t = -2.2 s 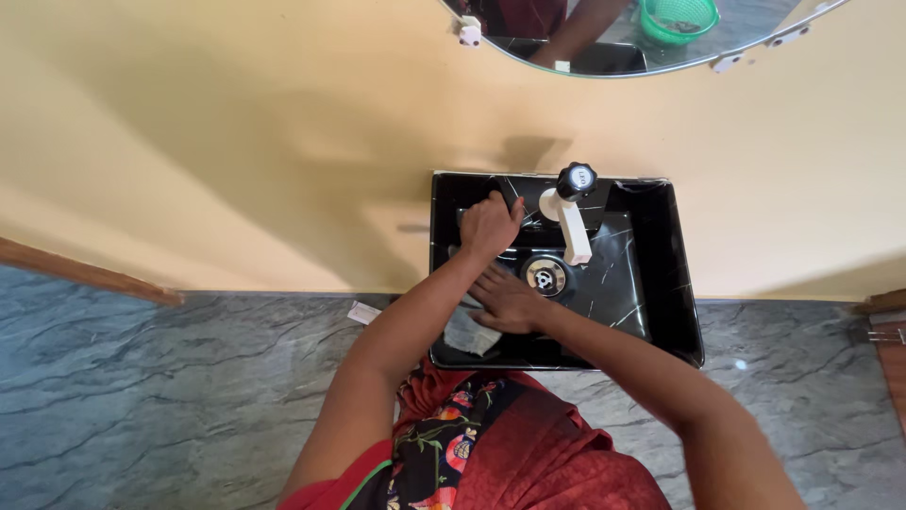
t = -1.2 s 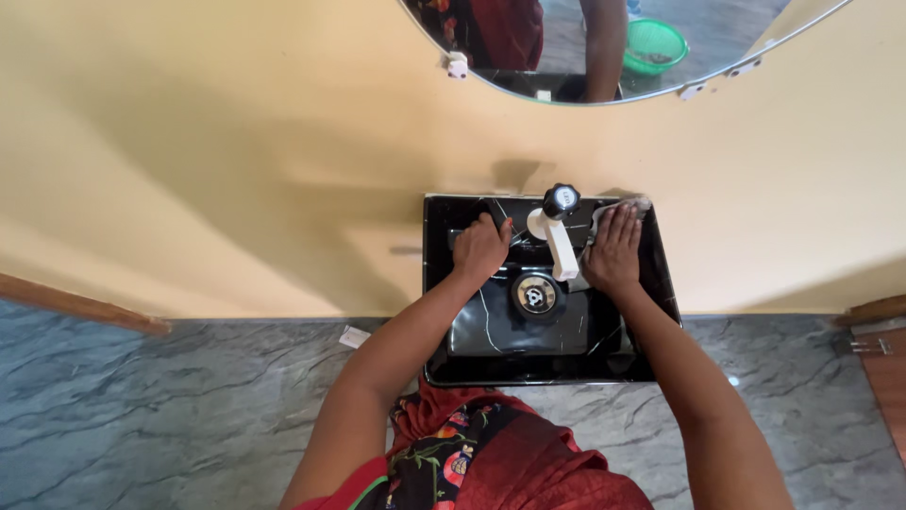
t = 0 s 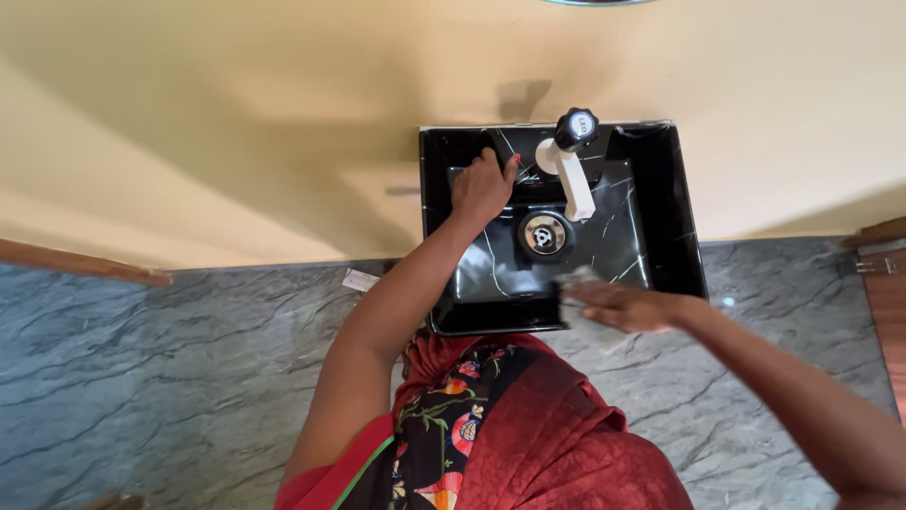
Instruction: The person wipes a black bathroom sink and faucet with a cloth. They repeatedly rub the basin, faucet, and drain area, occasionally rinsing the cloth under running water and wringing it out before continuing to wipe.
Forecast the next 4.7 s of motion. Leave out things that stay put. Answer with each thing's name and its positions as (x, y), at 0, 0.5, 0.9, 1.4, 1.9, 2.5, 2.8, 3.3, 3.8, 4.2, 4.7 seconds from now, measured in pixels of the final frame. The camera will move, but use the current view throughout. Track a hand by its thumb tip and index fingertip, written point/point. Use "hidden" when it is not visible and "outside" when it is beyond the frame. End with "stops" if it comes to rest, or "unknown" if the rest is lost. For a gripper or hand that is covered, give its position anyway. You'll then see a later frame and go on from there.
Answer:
grey cleaning cloth: (590, 307) (517, 275) (523, 274) (530, 273) (520, 276) (652, 248) (617, 174) (643, 226) (647, 259) (632, 171) (645, 251)
left hand: (516, 158)/(490, 165) (505, 143)/(483, 160) (487, 133)/(474, 149) (507, 164)/(483, 180) (519, 173)/(483, 177) (515, 168)/(481, 172) (506, 169)/(475, 178) (507, 168)/(477, 176) (509, 163)/(476, 172) (513, 166)/(476, 173) (515, 172)/(476, 176)
right hand: (584, 315)/(564, 290) (517, 302)/(493, 269) (454, 231)/(454, 202) (525, 290)/(518, 240) (507, 305)/(501, 245) (633, 273)/(662, 219) (620, 165)/(670, 124) (638, 221)/(673, 218) (638, 251)/(677, 252) (623, 152)/(657, 150) (620, 257)/(627, 213)

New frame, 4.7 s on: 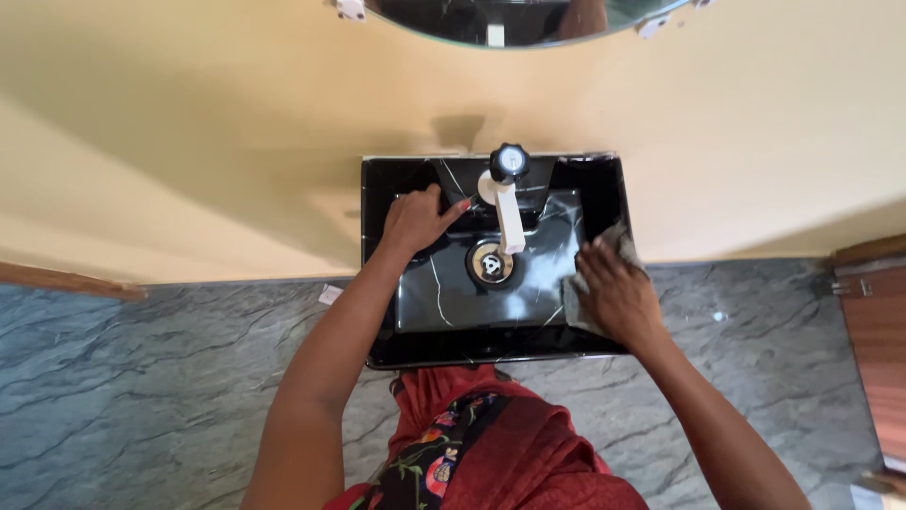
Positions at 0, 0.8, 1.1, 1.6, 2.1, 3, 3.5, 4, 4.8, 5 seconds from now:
grey cleaning cloth: (597, 283) (427, 281) (415, 280) (437, 185) (488, 220) (546, 173) (463, 212) (493, 228) (551, 182) (538, 194)
left hand: (468, 204)/(432, 206) (450, 185)/(437, 202) (443, 177)/(434, 196) (404, 170)/(414, 172) (452, 180)/(451, 193) (456, 190)/(449, 190) (450, 175)/(437, 186) (432, 168)/(429, 183) (553, 209)/(538, 172) (511, 158)/(515, 157)
right hand: (574, 288)/(581, 246) (426, 301)/(427, 276) (420, 313)/(410, 277) (440, 216)/(434, 190) (522, 241)/(499, 219) (554, 188)/(535, 170) (481, 231)/(457, 213) (513, 246)/(493, 231) (577, 167)/(586, 172) (580, 162)/(587, 163)

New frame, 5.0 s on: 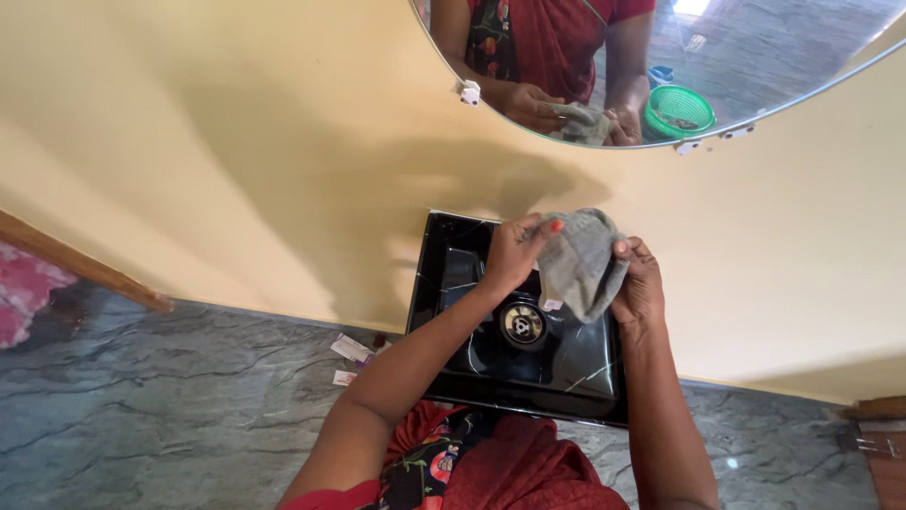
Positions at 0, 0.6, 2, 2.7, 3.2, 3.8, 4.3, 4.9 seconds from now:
grey cleaning cloth: (579, 264) (533, 232) (530, 235) (557, 261) (545, 275) (545, 299) (543, 298) (564, 309)
left hand: (564, 228)/(563, 230) (517, 227)/(510, 211) (519, 219)/(521, 216) (528, 223)/(530, 222) (520, 223)/(532, 225) stops
right hand: (617, 243)/(623, 245) (542, 265)/(535, 241) (536, 236)/(546, 235) (550, 257)/(552, 244) (507, 305)/(547, 271) (549, 257)/(539, 257) (539, 261)/(531, 259) (574, 297)/(561, 313)

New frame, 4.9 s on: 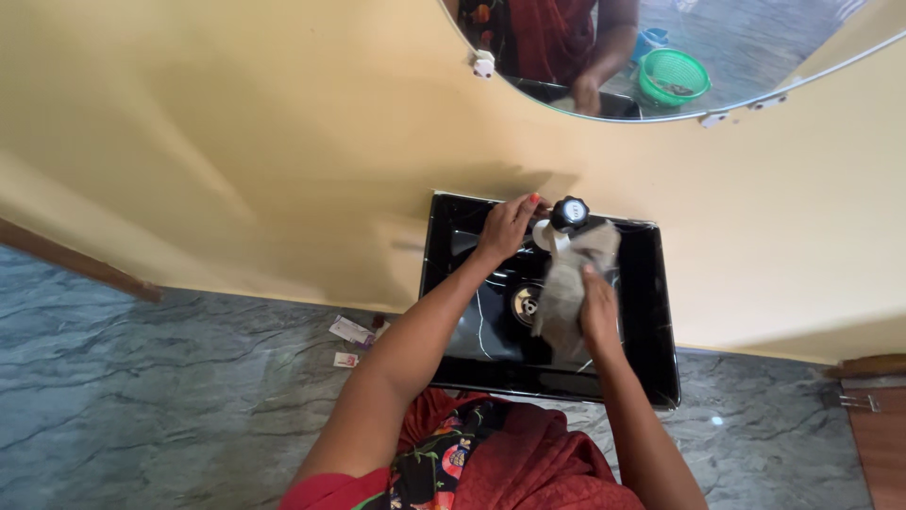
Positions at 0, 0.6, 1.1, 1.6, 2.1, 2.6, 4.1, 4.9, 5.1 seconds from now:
grey cleaning cloth: (576, 283) (546, 201) (575, 237) (571, 256) (598, 246) (597, 261) (534, 250) (609, 243) (604, 236)
left hand: (534, 194)/(545, 204) (520, 188)/(521, 198) (521, 184)/(531, 192) (516, 179)/(529, 189) (525, 178)/(538, 187) (545, 203)/(536, 208) (522, 188)/(523, 194) (543, 202)/(536, 208) (542, 199)/(538, 207)
right hand: (587, 271)/(572, 287) (552, 230)/(545, 213) (541, 212)/(542, 216) (595, 217)/(574, 215) (582, 237)/(572, 222) (562, 239)/(545, 220) (509, 271)/(498, 254) (574, 236)/(569, 231) (577, 239)/(580, 230)

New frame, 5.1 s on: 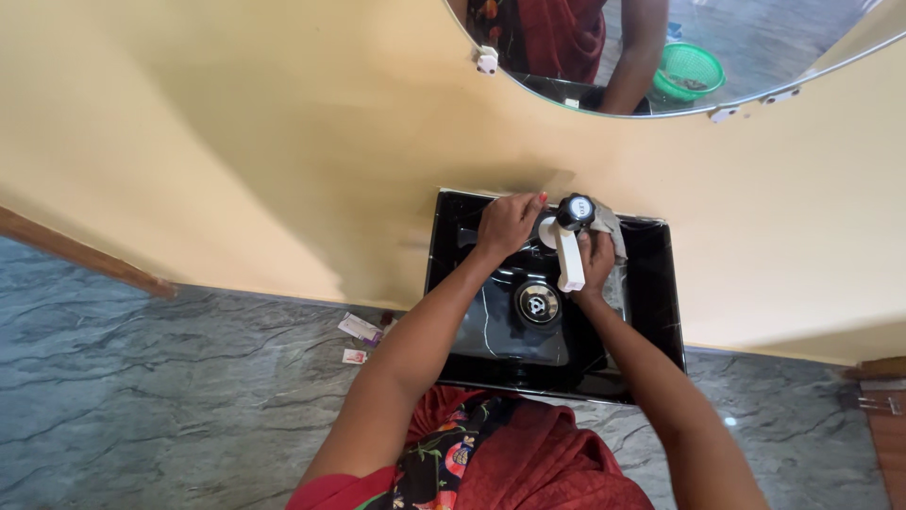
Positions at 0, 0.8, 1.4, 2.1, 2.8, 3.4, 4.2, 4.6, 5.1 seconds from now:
grey cleaning cloth: (607, 234) (549, 240) (543, 266) (607, 227) (590, 297) (489, 296) (513, 322) (626, 268) (637, 237)
left hand: (544, 196)/(541, 205) (536, 191)/(536, 197) (535, 188)/(535, 197) (546, 204)/(544, 209) (545, 194)/(544, 201) (551, 204)/(547, 208) (547, 207)/(544, 215) (544, 216)/(550, 214) (548, 221)/(551, 216)
right hand: (581, 237)/(583, 228) (494, 249)/(489, 231) (536, 283)/(523, 266) (587, 230)/(586, 224) (572, 276)/(587, 261) (470, 319)/(467, 294) (504, 361)/(495, 322) (600, 277)/(613, 234) (607, 256)/(619, 218)

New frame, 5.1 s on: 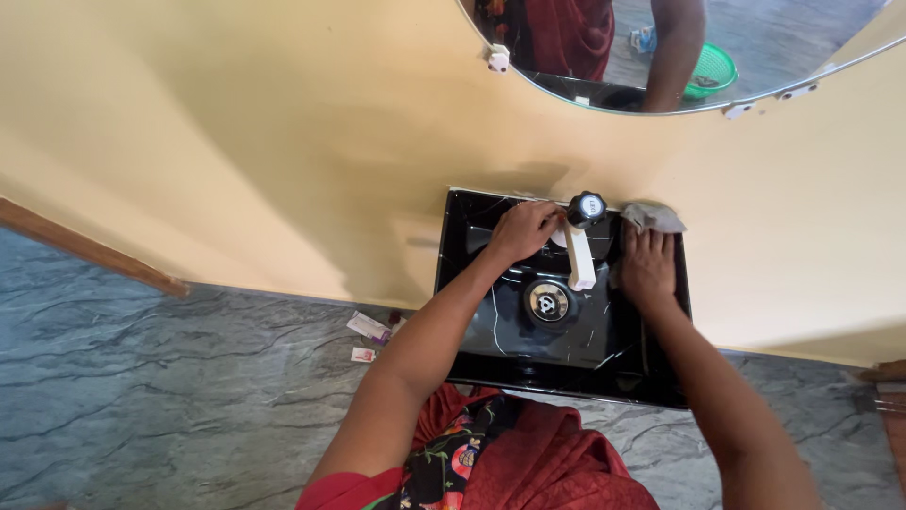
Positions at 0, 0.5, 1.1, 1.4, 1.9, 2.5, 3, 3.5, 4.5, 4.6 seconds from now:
grey cleaning cloth: (648, 231) (629, 292) (615, 281) (603, 351) (661, 250) (610, 341) (474, 341) (511, 334) (550, 226) (554, 215)
left hand: (558, 216)/(560, 211) (558, 215)/(561, 209) (558, 215)/(559, 208) (560, 217)/(561, 210) (561, 218)/(562, 210) (563, 221)/(560, 213) (556, 220)/(558, 209) (558, 220)/(561, 208) (551, 199)/(557, 190) (550, 197)/(555, 188)
right hand: (618, 251)/(630, 212) (621, 310)/(617, 282) (611, 284)/(603, 253) (599, 358)/(595, 355) (653, 270)/(646, 233) (606, 382)/(593, 360) (486, 363)/(466, 345) (529, 361)/(503, 332) (496, 241)/(507, 208) (505, 245)/(522, 214)

